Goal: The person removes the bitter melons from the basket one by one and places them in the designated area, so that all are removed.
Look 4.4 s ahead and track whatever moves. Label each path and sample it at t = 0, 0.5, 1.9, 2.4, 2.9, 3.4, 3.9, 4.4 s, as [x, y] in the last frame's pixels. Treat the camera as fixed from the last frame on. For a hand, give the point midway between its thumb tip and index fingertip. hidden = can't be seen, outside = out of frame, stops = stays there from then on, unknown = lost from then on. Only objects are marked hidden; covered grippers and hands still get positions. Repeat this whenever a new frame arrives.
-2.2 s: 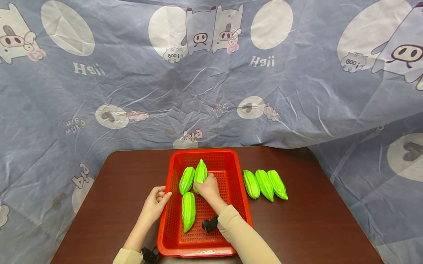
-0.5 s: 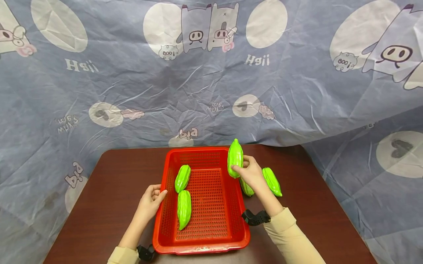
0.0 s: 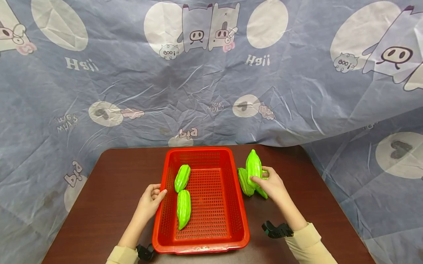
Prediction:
green bitter melon: [254, 169] [257, 180] [257, 213] stops
right hand: [261, 172] [265, 182] [264, 217] [263, 218] [263, 217] [264, 212] [267, 198] [259, 182]

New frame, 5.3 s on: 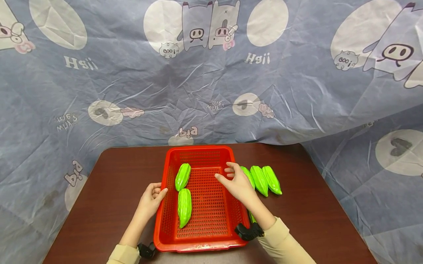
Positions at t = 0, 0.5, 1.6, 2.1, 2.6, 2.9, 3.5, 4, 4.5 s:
green bitter melon: [184, 207] [184, 207] [184, 207] [184, 208] [184, 207] [184, 207] [186, 206] [189, 199] [198, 185]
right hand: [226, 169] [209, 172] [188, 189] [187, 198] [188, 200] [189, 200] [190, 201] [193, 194] [203, 181]

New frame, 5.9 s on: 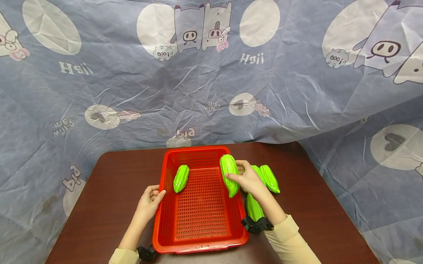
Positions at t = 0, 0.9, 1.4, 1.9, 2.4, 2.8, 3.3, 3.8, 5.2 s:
green bitter melon: [229, 175] [255, 177] [264, 187] [269, 197] [269, 204] [270, 209] [269, 213] stops
right hand: [236, 168] [261, 171] [271, 181] [275, 190] [275, 197] [276, 202] [273, 205] [273, 205] [281, 192]

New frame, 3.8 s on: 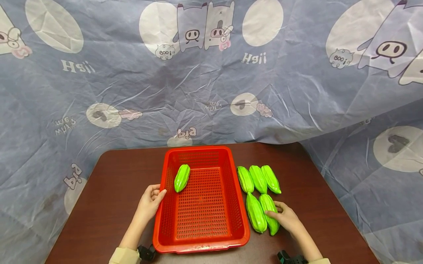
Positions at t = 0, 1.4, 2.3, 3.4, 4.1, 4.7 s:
right hand: [274, 206] [282, 193] [262, 172] [216, 167] [203, 167] [195, 170]

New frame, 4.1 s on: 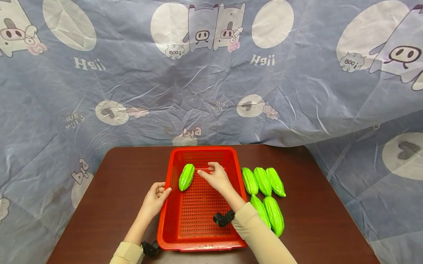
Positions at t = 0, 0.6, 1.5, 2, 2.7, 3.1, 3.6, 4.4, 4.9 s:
green bitter melon: [186, 177] [186, 177] [187, 177] [186, 177] [187, 177] [186, 177] [190, 175] [191, 171] [192, 168]
right hand: [208, 167] [201, 169] [193, 172] [191, 173] [191, 175] [190, 176] [194, 174] [195, 169] [197, 166]

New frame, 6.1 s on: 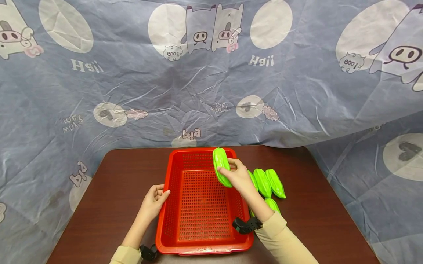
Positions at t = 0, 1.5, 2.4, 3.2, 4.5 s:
green bitter melon: [223, 167] [281, 188] [292, 214] [291, 219] [290, 219]
right hand: [227, 164] [286, 184] [296, 208] [294, 214] [294, 213]

